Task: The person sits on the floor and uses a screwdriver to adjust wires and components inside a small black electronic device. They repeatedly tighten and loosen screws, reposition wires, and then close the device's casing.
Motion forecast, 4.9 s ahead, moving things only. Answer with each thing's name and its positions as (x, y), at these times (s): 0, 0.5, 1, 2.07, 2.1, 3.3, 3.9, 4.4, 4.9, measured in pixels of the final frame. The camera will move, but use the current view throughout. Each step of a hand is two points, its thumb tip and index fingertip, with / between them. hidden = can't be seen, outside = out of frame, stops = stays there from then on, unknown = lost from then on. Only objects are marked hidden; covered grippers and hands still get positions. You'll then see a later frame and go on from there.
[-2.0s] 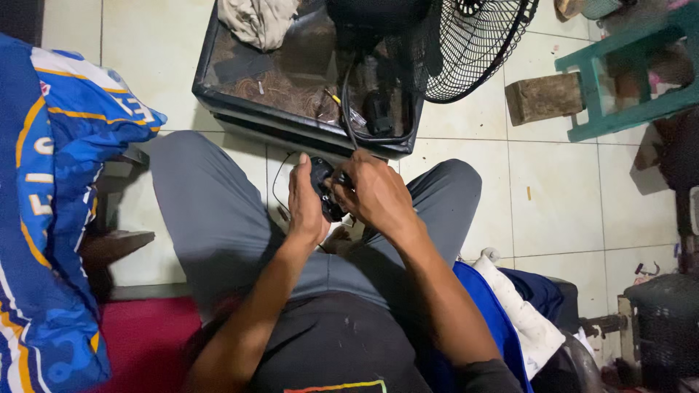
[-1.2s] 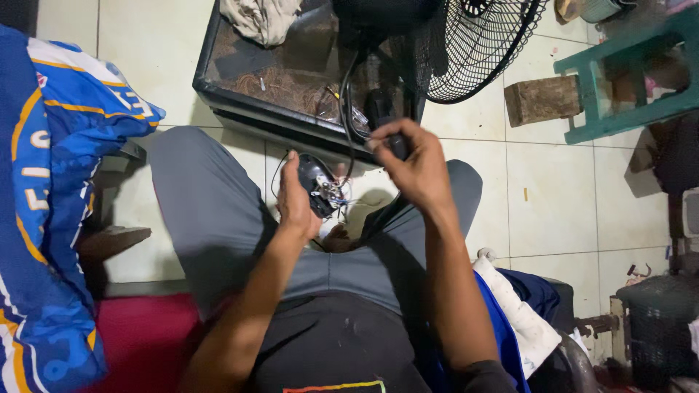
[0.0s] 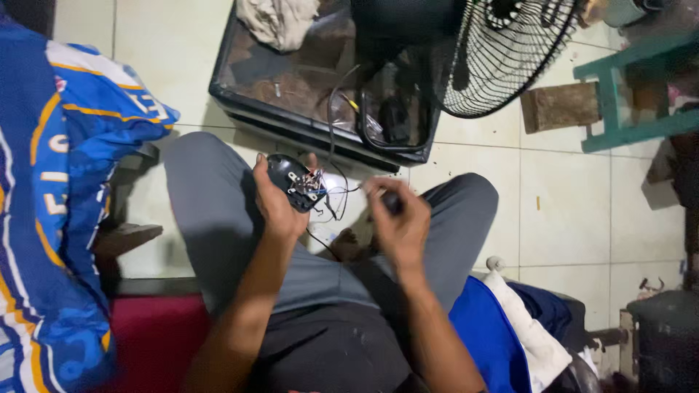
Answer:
black plastic switch housing with wires: (295, 182) (283, 187) (279, 183) (310, 189) (310, 190) (328, 191) (337, 190) stops
black-handled screwdriver: (390, 203) (345, 117) (380, 117) (341, 216) (341, 217) (390, 202) (392, 203) (393, 214) (394, 217)
left hand: (257, 158)/(283, 157) (247, 161)/(270, 164) (244, 159)/(270, 154) (276, 163)/(302, 163) (276, 163)/(303, 163) (349, 175)/(330, 176) (361, 182)/(343, 186) (353, 177)/(327, 190) (350, 178)/(326, 187)
right hand: (371, 190)/(373, 183) (337, 122)/(345, 114) (367, 111)/(368, 110) (331, 212)/(334, 196) (332, 212)/(334, 197) (376, 191)/(369, 186) (374, 194)/(368, 191) (357, 221)/(374, 178) (357, 218)/(376, 183)

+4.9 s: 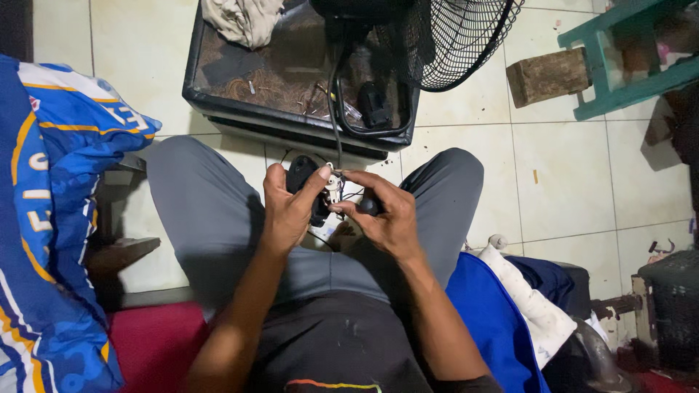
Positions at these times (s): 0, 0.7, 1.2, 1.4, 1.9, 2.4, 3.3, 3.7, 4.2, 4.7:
black plastic switch housing with wires: (309, 186) (309, 190) (311, 190) (307, 190) (315, 190) (315, 192) (330, 193) (329, 194) (326, 189) (327, 188)
black-handled screwdriver: (368, 205) (365, 212) (366, 216) (362, 216) (378, 199) (377, 206) (374, 188) (373, 197) stops
left hand: (323, 170)/(301, 183) (321, 180)/(309, 183) (326, 178)/(317, 186) (320, 179)/(301, 186) (329, 179)/(311, 188) (331, 183)/(316, 196) (347, 191)/(346, 190) (347, 191)/(344, 191) (346, 187)/(326, 196) (346, 190)/(328, 199)
right hand: (332, 209)/(347, 173) (329, 213)/(349, 181) (330, 214)/(350, 184) (329, 214)/(347, 182) (350, 200)/(357, 165) (356, 196)/(358, 185) (357, 201)/(360, 213) (362, 205)/(361, 200) (371, 210)/(365, 193) (364, 214)/(365, 201)

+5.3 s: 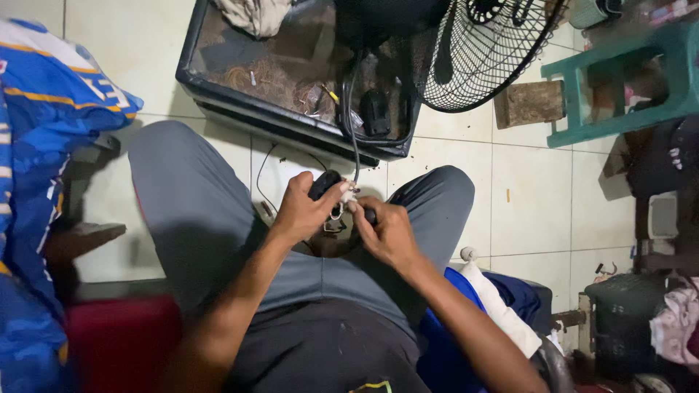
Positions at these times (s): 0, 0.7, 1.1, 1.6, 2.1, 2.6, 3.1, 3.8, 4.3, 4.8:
black plastic switch housing with wires: (325, 189) (309, 190) (308, 191) (311, 192) (309, 191) (313, 191) (322, 194) (327, 195) stops
black-handled screwdriver: (368, 215) (358, 227) (357, 224) (362, 221) (365, 221) (373, 219) (380, 214) (372, 223) (379, 216) (366, 247)
left hand: (346, 184)/(319, 200) (324, 176)/(321, 173) (320, 176)/(318, 175) (324, 177)/(317, 176) (318, 175)/(309, 173) (326, 173)/(315, 170) (326, 168)/(320, 179) (305, 161)/(312, 174) (301, 161)/(310, 181) (323, 165)/(322, 190)
right hand: (353, 205)/(353, 203) (330, 218)/(341, 205) (332, 213)/(333, 209) (339, 210)/(335, 208) (342, 212)/(338, 210) (347, 207)/(354, 193) (355, 201)/(354, 198) (350, 210)/(354, 205) (355, 203)/(355, 203) (361, 200)/(359, 209)

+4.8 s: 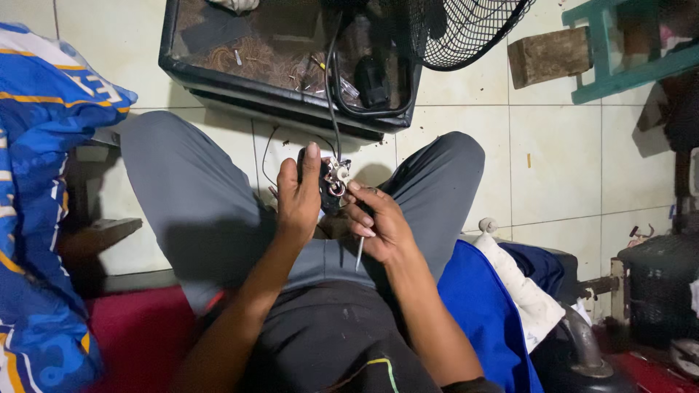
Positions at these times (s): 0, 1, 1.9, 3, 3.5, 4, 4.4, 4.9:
black plastic switch housing with wires: (321, 181) (322, 179) (309, 172) (294, 148) (303, 151) (306, 152) (313, 159) (319, 164)
black-handled screwdriver: (363, 231) (357, 216) (372, 207) (359, 212) (356, 214) (360, 209) (366, 210) (351, 197)
left hand: (311, 149)/(314, 175) (305, 157)/(312, 170) (314, 165)/(299, 152) (296, 136)/(280, 126) (302, 142)/(290, 127) (306, 144)/(293, 128) (316, 151)/(308, 136) (299, 138)/(315, 142)
right hand: (355, 183)/(354, 193) (344, 197)/(353, 196) (349, 194)/(355, 189) (342, 197)/(349, 192) (333, 200)/(345, 183) (334, 193)/(340, 182) (343, 187)/(351, 173) (331, 193)/(328, 164)

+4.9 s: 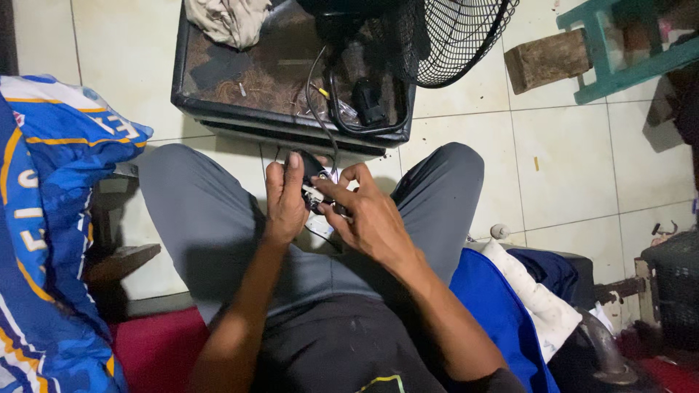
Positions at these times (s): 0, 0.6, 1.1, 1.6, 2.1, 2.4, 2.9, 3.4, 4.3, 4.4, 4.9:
black plastic switch housing with wires: (312, 181) (312, 183) (313, 184) (313, 185) (313, 187) (308, 187) (291, 185) (252, 187) (255, 181) (256, 183) (281, 183)
black-handled screwdriver: (343, 211) (360, 194) (361, 191) (360, 195) (342, 203) (338, 203) (328, 198) (320, 115) (314, 111) (333, 128) (381, 210)
left hand: (292, 158)/(308, 160) (295, 158)/(307, 166) (303, 161)/(317, 168) (304, 164)/(322, 170) (290, 160)/(308, 169) (277, 160)/(295, 166) (294, 178)/(280, 168) (250, 181)/(236, 168) (253, 176)/(236, 167) (255, 176)/(239, 165) (284, 178)/(267, 164)
right hand: (323, 209)/(319, 181) (327, 206)/(332, 180) (329, 199)/(331, 177) (329, 205)/(333, 181) (316, 206)/(327, 185) (308, 206)/(321, 183) (302, 198)/(306, 174) (318, 120)/(315, 111) (307, 114)/(310, 106) (318, 122)/(321, 114) (349, 205)/(348, 197)

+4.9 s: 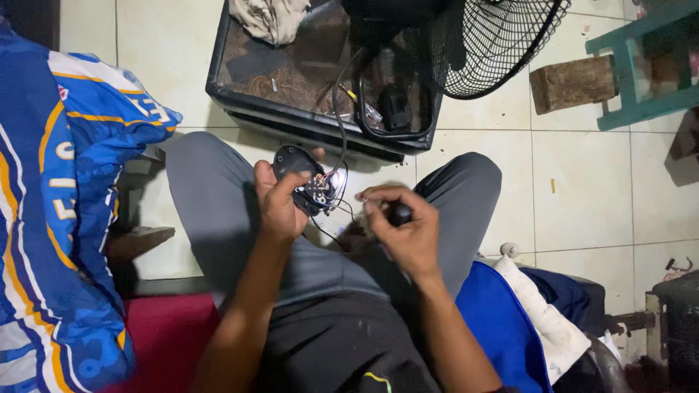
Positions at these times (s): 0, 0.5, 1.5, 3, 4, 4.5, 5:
black-handled screwdriver: (399, 214) (364, 228) (355, 230) (353, 233) (376, 208) stops
left hand: (305, 174)/(290, 159) (309, 172)/(287, 162) (313, 174)/(291, 166) (320, 176)/(301, 169) stops
right hand: (368, 206)/(368, 199) (342, 212)/(343, 202) (334, 211)/(338, 201) (338, 221)/(335, 206) (379, 212)/(391, 189) (382, 204)/(394, 183) (379, 207)/(391, 184)

